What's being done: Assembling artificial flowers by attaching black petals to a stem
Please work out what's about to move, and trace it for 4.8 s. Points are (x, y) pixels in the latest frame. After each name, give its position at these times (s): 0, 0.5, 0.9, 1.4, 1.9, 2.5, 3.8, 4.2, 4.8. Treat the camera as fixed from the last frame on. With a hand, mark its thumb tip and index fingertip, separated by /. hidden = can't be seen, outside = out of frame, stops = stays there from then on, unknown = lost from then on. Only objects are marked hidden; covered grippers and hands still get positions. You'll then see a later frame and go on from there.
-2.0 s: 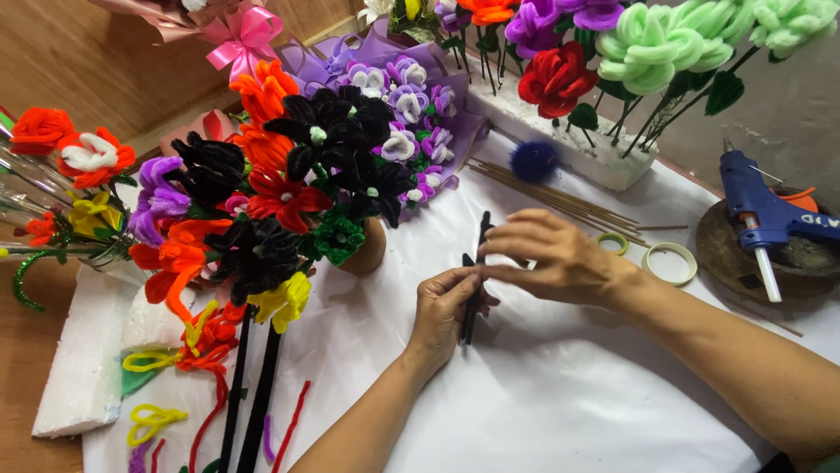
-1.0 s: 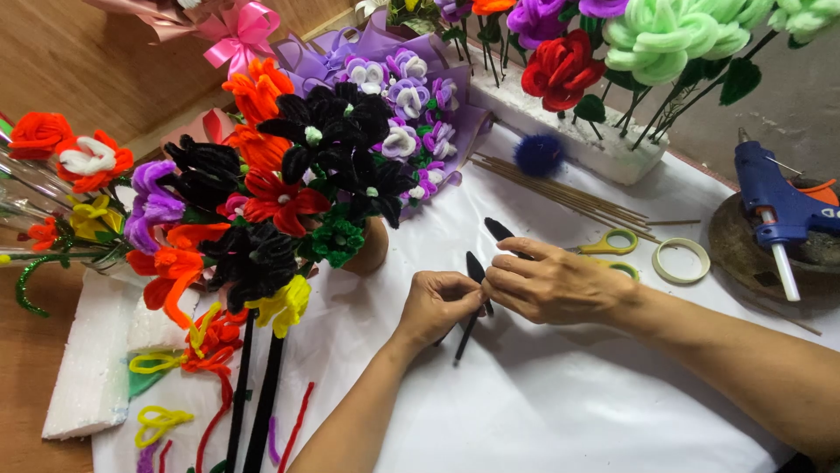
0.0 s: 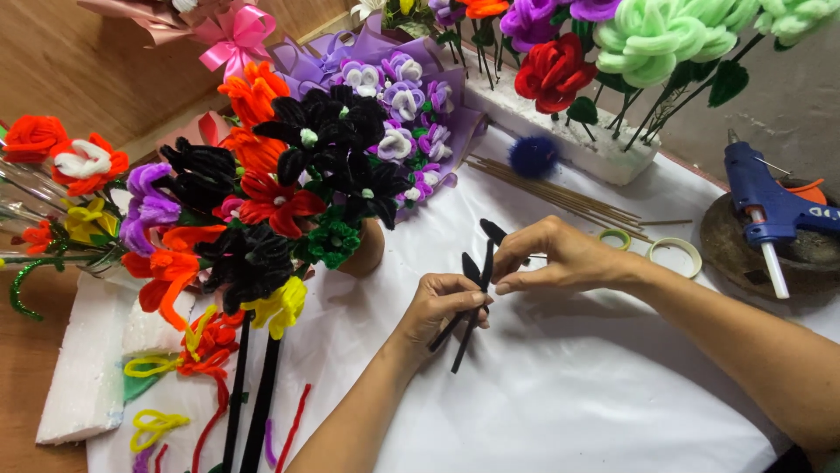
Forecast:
black pipe-cleaner petal: (476, 304) (478, 289) (485, 286) (491, 286) (473, 277) (475, 277) (485, 265) (463, 264) (457, 265)
left hand: (485, 297)/(486, 297) (477, 292)/(483, 298) (489, 287)/(489, 288) (497, 287)/(490, 278) (474, 267)/(471, 265) (474, 272)/(473, 271) (429, 261)/(468, 260) (472, 269)/(472, 253) (466, 264)/(471, 265)
right hand: (494, 293)/(488, 286) (477, 279)/(491, 285) (480, 257)/(481, 250) (483, 263)/(480, 250) (492, 262)/(479, 245) (489, 257)/(487, 253) (516, 227)/(510, 219) (495, 256)/(496, 246) (485, 285)/(485, 285)

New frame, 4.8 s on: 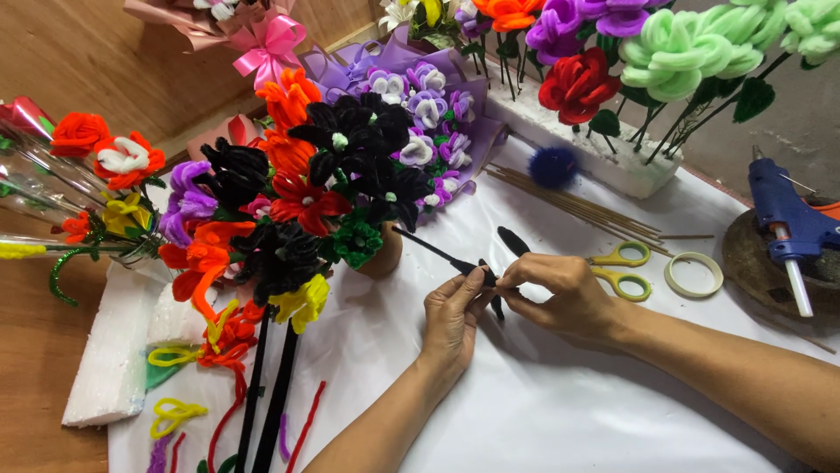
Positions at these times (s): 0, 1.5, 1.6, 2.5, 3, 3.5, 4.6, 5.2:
black pipe-cleaner petal: (472, 271) (487, 279) (487, 278) (488, 269) (520, 304) (519, 295) (504, 297) (503, 297)
left hand: (481, 270)/(485, 271) (497, 282)/(496, 284) (496, 279)/(494, 281) (485, 270)/(480, 260) (525, 316)/(524, 305) (528, 311)/(527, 303) (513, 295)/(517, 292) (516, 292)/(517, 286)
right hand: (500, 291)/(500, 291) (509, 265)/(505, 265) (510, 277)/(502, 276) (515, 275)/(508, 271) (526, 294)/(529, 295) (520, 278)/(510, 263) (511, 284)/(510, 284) (508, 279)/(507, 274)

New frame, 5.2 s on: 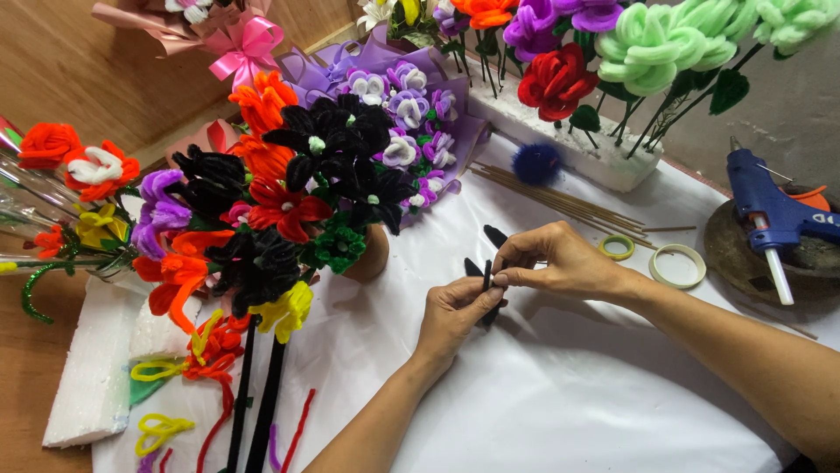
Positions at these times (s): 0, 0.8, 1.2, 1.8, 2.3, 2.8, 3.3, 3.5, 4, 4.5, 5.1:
left hand: (503, 289)/(503, 282) (489, 279)/(477, 273) (491, 281)/(479, 277) (494, 283)/(485, 275) (502, 289)/(493, 279) (501, 289)/(507, 291) (488, 280)/(499, 288) (492, 283)/(502, 291) (491, 281)/(502, 290) (473, 272)/(501, 276) (487, 279)/(500, 277)
right hand: (494, 276)/(493, 271) (497, 259)/(497, 238) (493, 268)/(486, 265) (495, 276)/(489, 272) (494, 274)/(485, 265) (498, 267)/(500, 272) (502, 240)/(504, 254) (506, 255)/(505, 260) (495, 254)/(495, 252) (493, 268)/(494, 264) (500, 274)/(495, 270)

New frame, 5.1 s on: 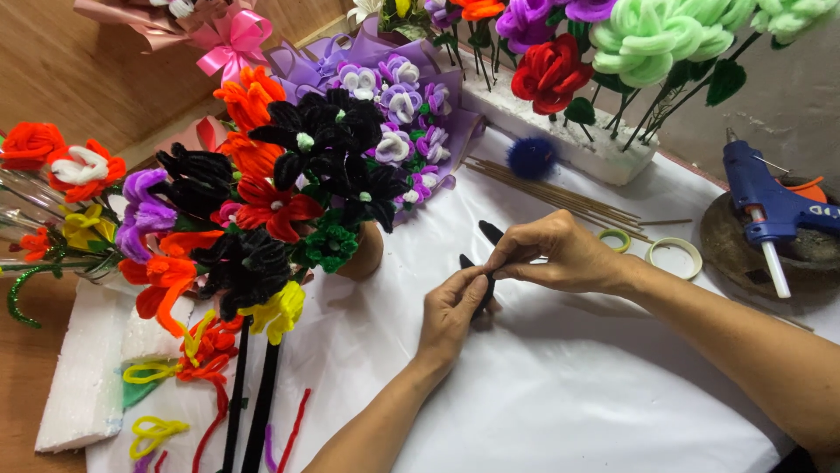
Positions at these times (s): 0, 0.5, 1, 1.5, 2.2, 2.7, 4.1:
left hand: (483, 277)/(496, 274) (488, 283)/(491, 280) (484, 279)/(491, 276) (484, 279)/(493, 278) (492, 284)/(500, 284) (482, 278)/(495, 286) (497, 288)/(487, 258)
right hand: (496, 272)/(491, 268) (492, 272)/(492, 277) (488, 266)/(485, 259) (489, 269)/(484, 264) (490, 265)/(491, 262) (498, 269)/(482, 273) (505, 258)/(497, 260)

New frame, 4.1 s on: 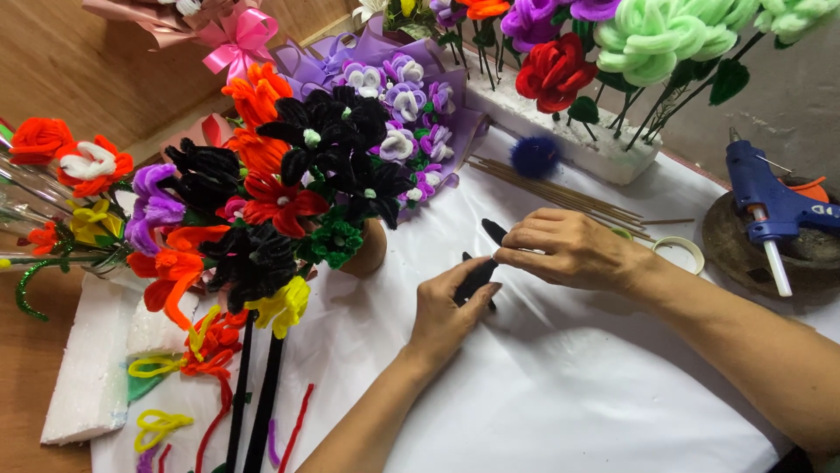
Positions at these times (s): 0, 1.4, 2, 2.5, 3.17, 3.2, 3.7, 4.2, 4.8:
black pipe-cleaner petal: (475, 279) (467, 281) (464, 296) (467, 290) (453, 290) (453, 291) (463, 298) (457, 292) (472, 302)
left hand: (501, 286)/(491, 256) (480, 268)/(491, 280) (483, 282)/(487, 288) (482, 275)/(490, 285) (475, 278)/(480, 281) (475, 277)/(481, 279) (489, 287)/(493, 292) (485, 284)/(494, 286) (491, 291)/(495, 296)
right hand: (509, 255)/(501, 257) (507, 268)/(498, 271) (488, 273)/(493, 276) (511, 269)/(495, 274) (491, 269)/(482, 262) (492, 268)/(480, 259) (494, 272)/(492, 274) (494, 280)/(487, 280) (503, 294)/(505, 300)

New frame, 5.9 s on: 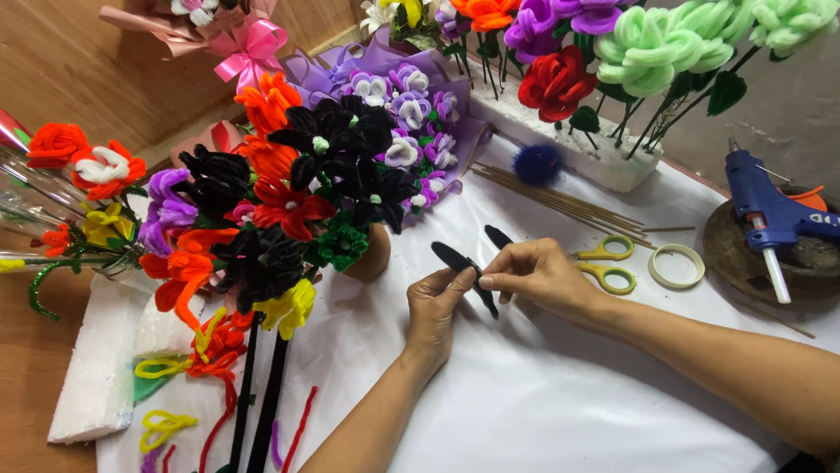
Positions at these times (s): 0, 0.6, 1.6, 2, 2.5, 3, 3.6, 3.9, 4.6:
black pipe-cleaner petal: (455, 260) (501, 273) (487, 260) (490, 264) (471, 267) (476, 276) (467, 268) (468, 268) (456, 270)
left hand: (476, 269)/(472, 265) (504, 295)/(504, 285) (491, 287)/(491, 285) (496, 288)/(491, 282) (480, 273)/(472, 265) (478, 274)/(476, 269) (462, 266)/(460, 260) (464, 266)/(461, 259) (484, 275)/(477, 270)
right hand: (482, 286)/(484, 282) (500, 251)/(493, 242) (502, 246)/(491, 234) (495, 254)/(483, 241) (488, 278)/(481, 275) (491, 287)/(489, 283) (495, 278)/(492, 276) (493, 278)/(493, 278) (485, 281)/(482, 277)

